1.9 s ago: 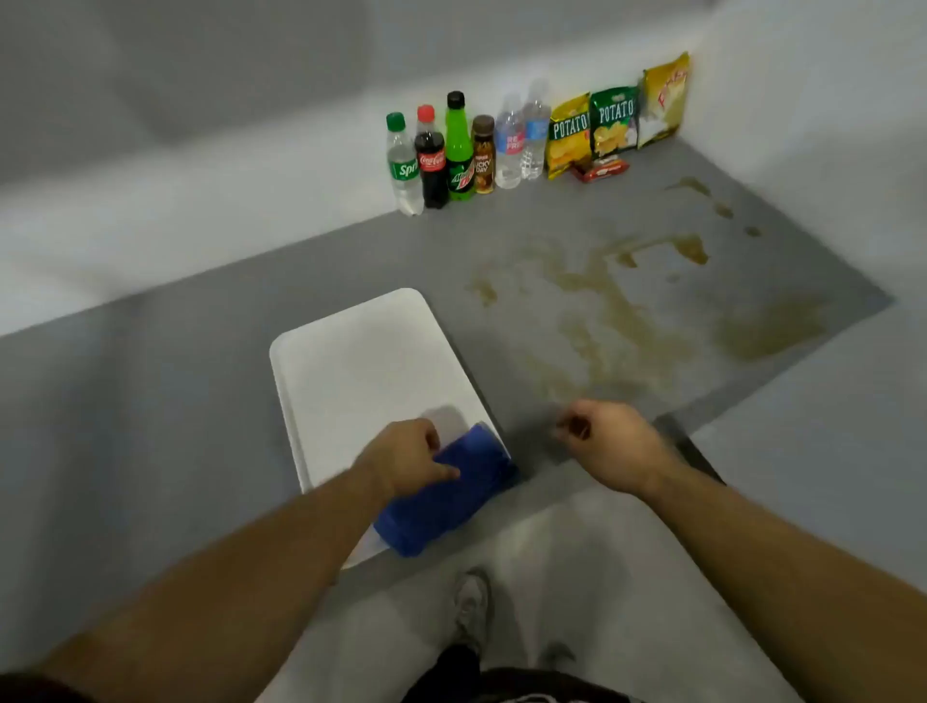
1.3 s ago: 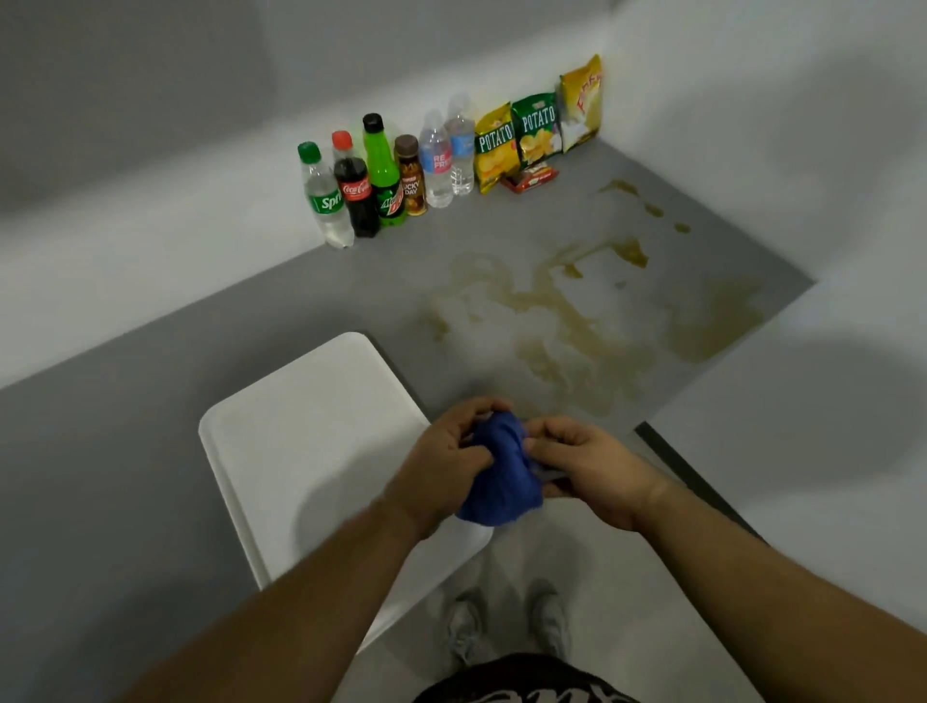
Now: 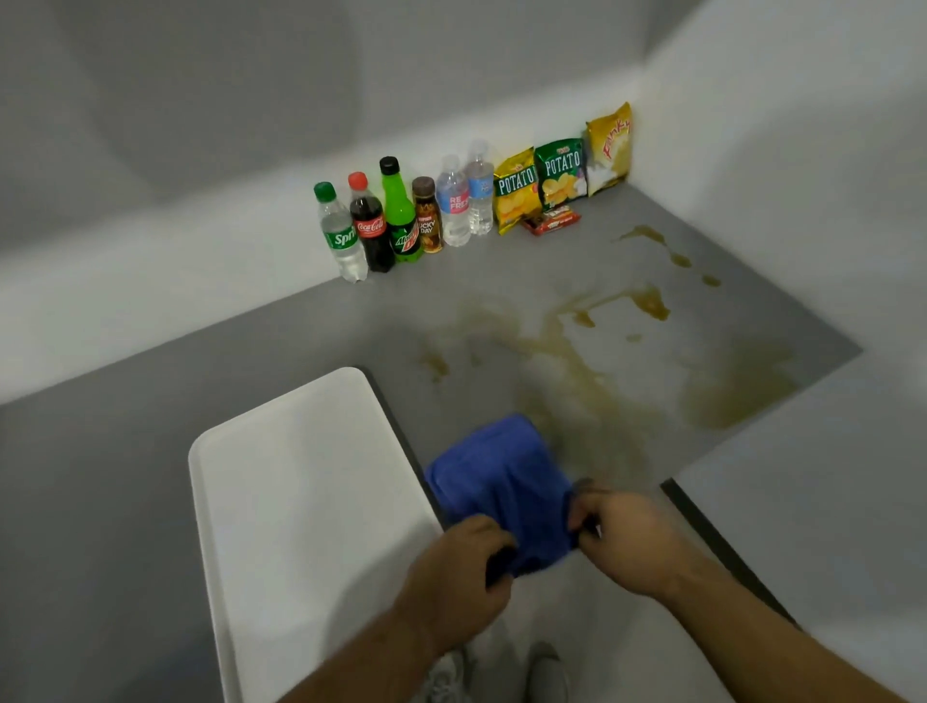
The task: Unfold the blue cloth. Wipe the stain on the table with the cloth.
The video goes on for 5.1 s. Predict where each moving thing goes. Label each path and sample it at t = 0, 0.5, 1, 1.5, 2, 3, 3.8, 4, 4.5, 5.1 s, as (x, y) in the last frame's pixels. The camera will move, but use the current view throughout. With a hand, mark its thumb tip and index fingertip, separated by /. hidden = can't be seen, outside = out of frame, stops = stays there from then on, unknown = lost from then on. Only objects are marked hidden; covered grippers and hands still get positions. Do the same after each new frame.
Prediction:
blue cloth: (504, 490) (508, 503) (493, 462) (483, 465) (504, 448) (456, 424) (437, 365) (439, 383) (427, 370) (428, 355)
left hand: (512, 569)/(521, 544) (401, 453)/(391, 428) (403, 445)/(380, 418) (399, 431)/(382, 421) (395, 407)/(384, 386) (366, 379)/(362, 360) stops
right hand: (582, 534)/(571, 535) (460, 504)/(469, 451) (450, 460)/(456, 414) (439, 463)/(442, 421) (461, 442)/(469, 402) (415, 419)/(423, 387) (404, 361)/(407, 330) (404, 379)/(410, 345) (393, 369)/(397, 338) (400, 355)/(396, 325)

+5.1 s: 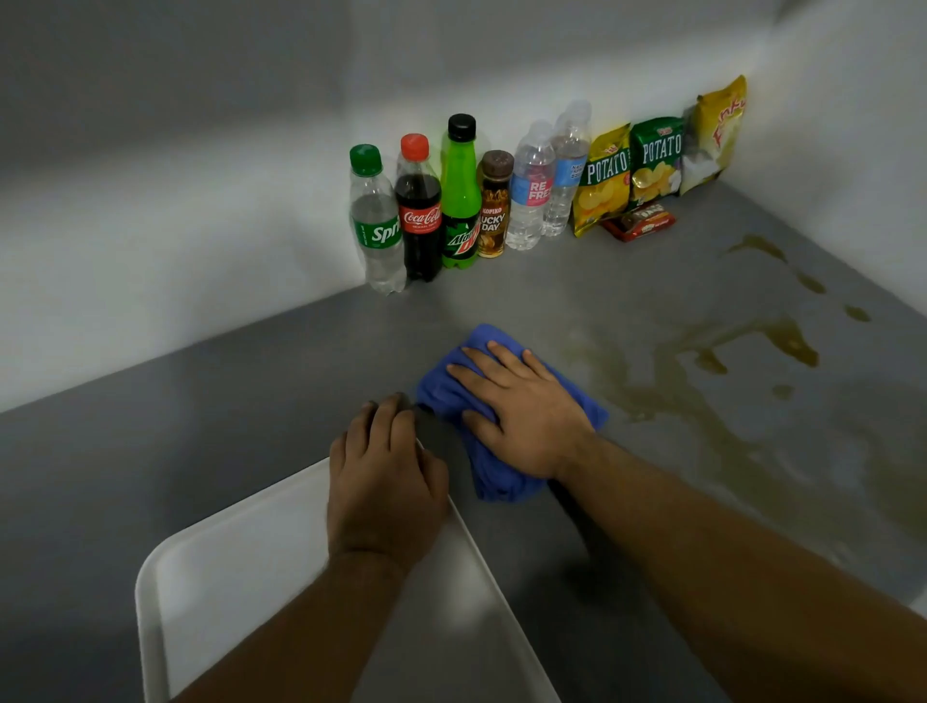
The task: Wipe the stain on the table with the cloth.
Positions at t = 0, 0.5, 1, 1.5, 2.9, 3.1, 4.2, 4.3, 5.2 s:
blue cloth: (504, 410) (541, 411) (574, 399) (592, 400) (748, 595) (709, 622) (788, 618) (817, 602) (828, 554)
left hand: (419, 453)/(406, 420) (458, 437)/(433, 395) (474, 367)/(454, 335) (493, 366)/(466, 340) (593, 446)/(573, 409) (600, 448)/(574, 408) (656, 468)/(622, 422) stops
right hand: (466, 410)/(455, 362) (498, 402)/(499, 354) (539, 384)/(539, 338) (557, 384)/(558, 341) (691, 562)/(695, 489) (645, 595)/(651, 514) (751, 611)/(740, 531) (784, 594)/(776, 517) (771, 543)/(760, 469)

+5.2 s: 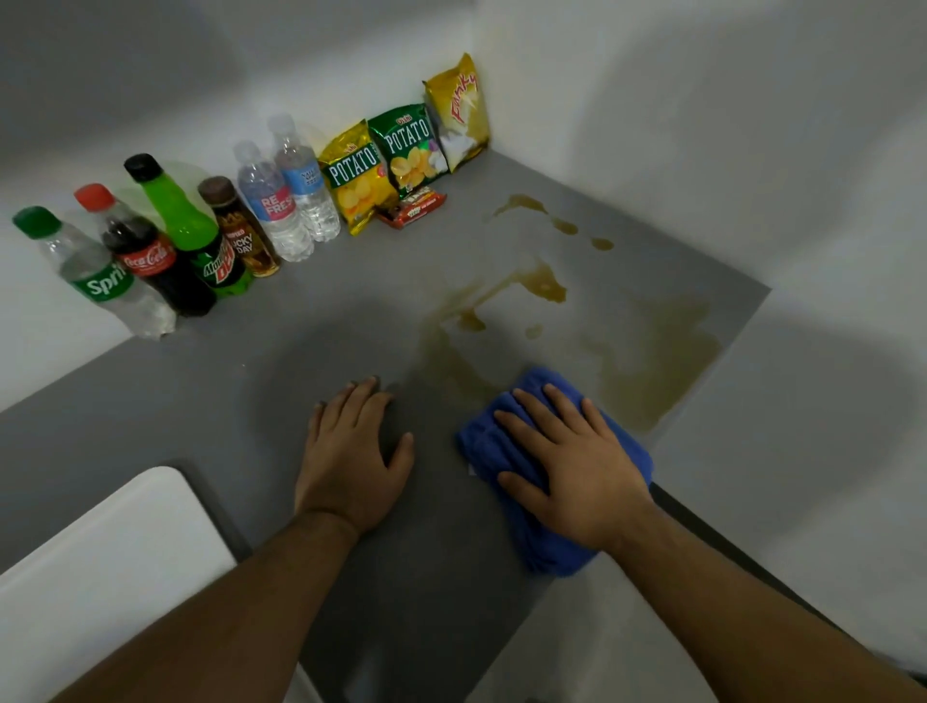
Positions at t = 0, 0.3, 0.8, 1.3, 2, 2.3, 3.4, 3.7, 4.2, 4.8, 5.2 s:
blue cloth: (555, 467) (517, 446) (483, 431) (468, 421) (491, 389) (454, 383) (433, 359) (433, 321) (421, 308) (396, 306) (409, 292)
left hand: (407, 435)/(387, 397) (404, 430)/(386, 400) (364, 390)/(356, 359) (366, 385)/(358, 357) (364, 377)/(351, 348) (348, 363)/(336, 335) (342, 358)/(331, 337) (306, 342)/(293, 317) stops
right hand: (504, 472)/(503, 409) (459, 443)/(467, 388) (428, 423)/(439, 372) (417, 412)/(421, 365) (441, 385)/(444, 335) (402, 379)/(406, 334) (387, 360)/(389, 318) (381, 314)/(393, 275) (371, 301)/(383, 264) (348, 300)/(358, 265) (364, 284)/(371, 254)

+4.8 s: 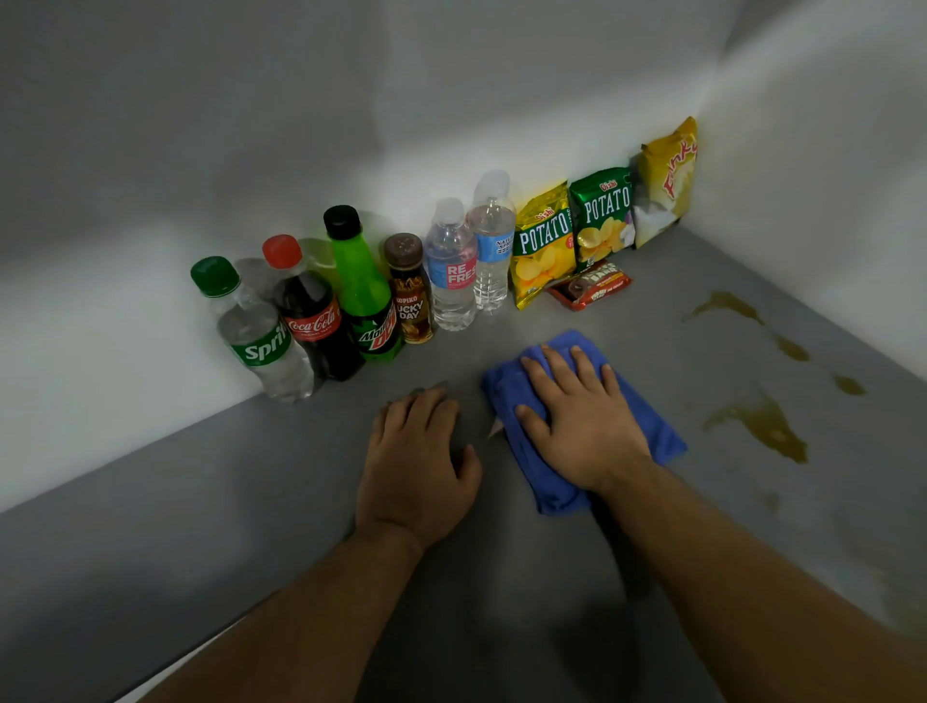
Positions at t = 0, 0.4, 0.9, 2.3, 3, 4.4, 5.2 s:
blue cloth: (577, 420) (589, 401) (590, 414) (836, 701) outside (891, 682) outside
left hand: (466, 449)/(449, 411) (468, 448)/(449, 412) (468, 452)/(450, 414) (601, 595)/(583, 541) (705, 626)/(696, 578) (714, 631)/(698, 576) outside/(918, 626)
right hand: (521, 402)/(529, 353) (537, 381)/(543, 339) (539, 395)/(541, 351) (771, 642)/(766, 564) (828, 670)/(808, 587) (833, 617)/(840, 549) outside

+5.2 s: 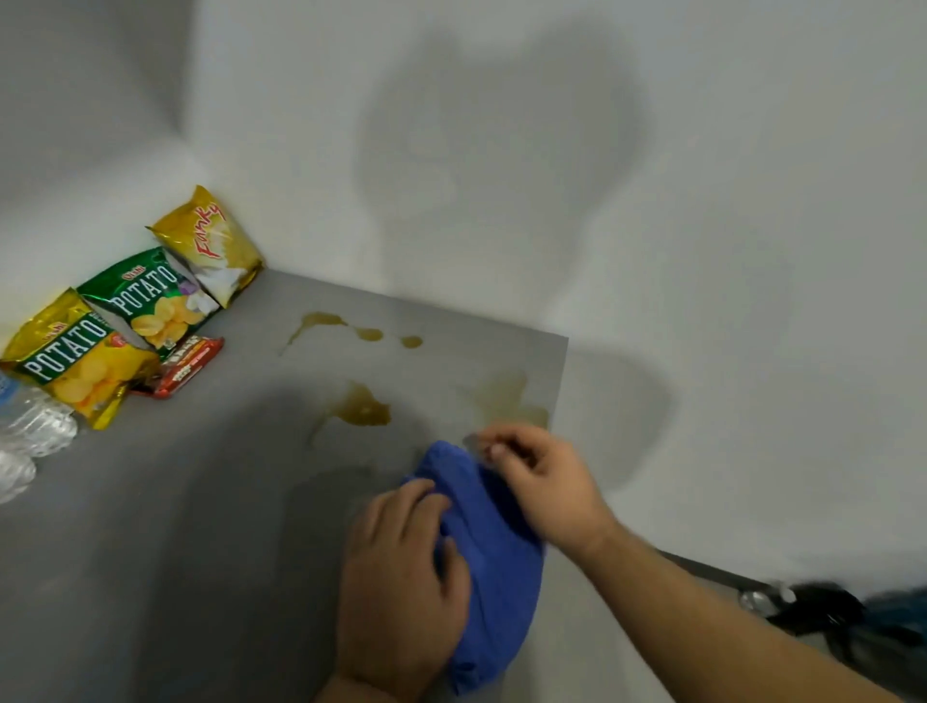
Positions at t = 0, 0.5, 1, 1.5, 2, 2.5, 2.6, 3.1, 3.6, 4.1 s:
blue cloth: (471, 562) (465, 525) (465, 511) (461, 449) (453, 452) (484, 443) (481, 449) (488, 417) (471, 410) (461, 413)
left hand: (449, 541)/(439, 506) (513, 502)/(464, 438) (544, 497)/(507, 434) (527, 426)/(500, 383) (513, 427)/(480, 386) (548, 433)/(523, 386) (545, 442)/(521, 395) (548, 400)/(521, 360) (530, 388)/(498, 353) (517, 390)/(488, 353)
right hand: (496, 450)/(478, 440) (543, 346)/(553, 360) (544, 348)/(556, 357) (542, 351)/(551, 357) stops

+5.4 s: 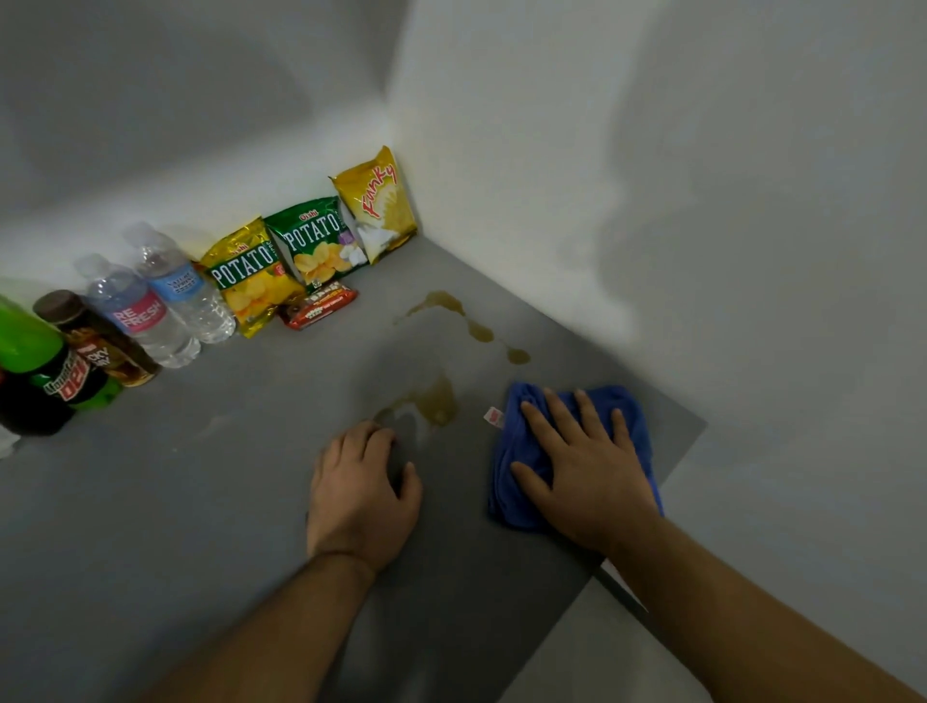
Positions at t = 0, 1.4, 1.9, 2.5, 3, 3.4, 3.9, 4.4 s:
blue cloth: (572, 458) (587, 415) (562, 415) (571, 388) (560, 440) (523, 429) (491, 432) (470, 423)
left hand: (406, 471)/(387, 449) (406, 471)/(388, 443) (404, 467)/(387, 443) (385, 452)/(370, 428) (364, 424)/(345, 400) stops
right hand: (517, 457)/(531, 396) (538, 409)/(548, 363) (519, 415)/(521, 368) (526, 386)/(534, 346) (518, 440)/(521, 390) (475, 434)/(474, 383) (439, 438)/(444, 386) (418, 426)/(428, 375)

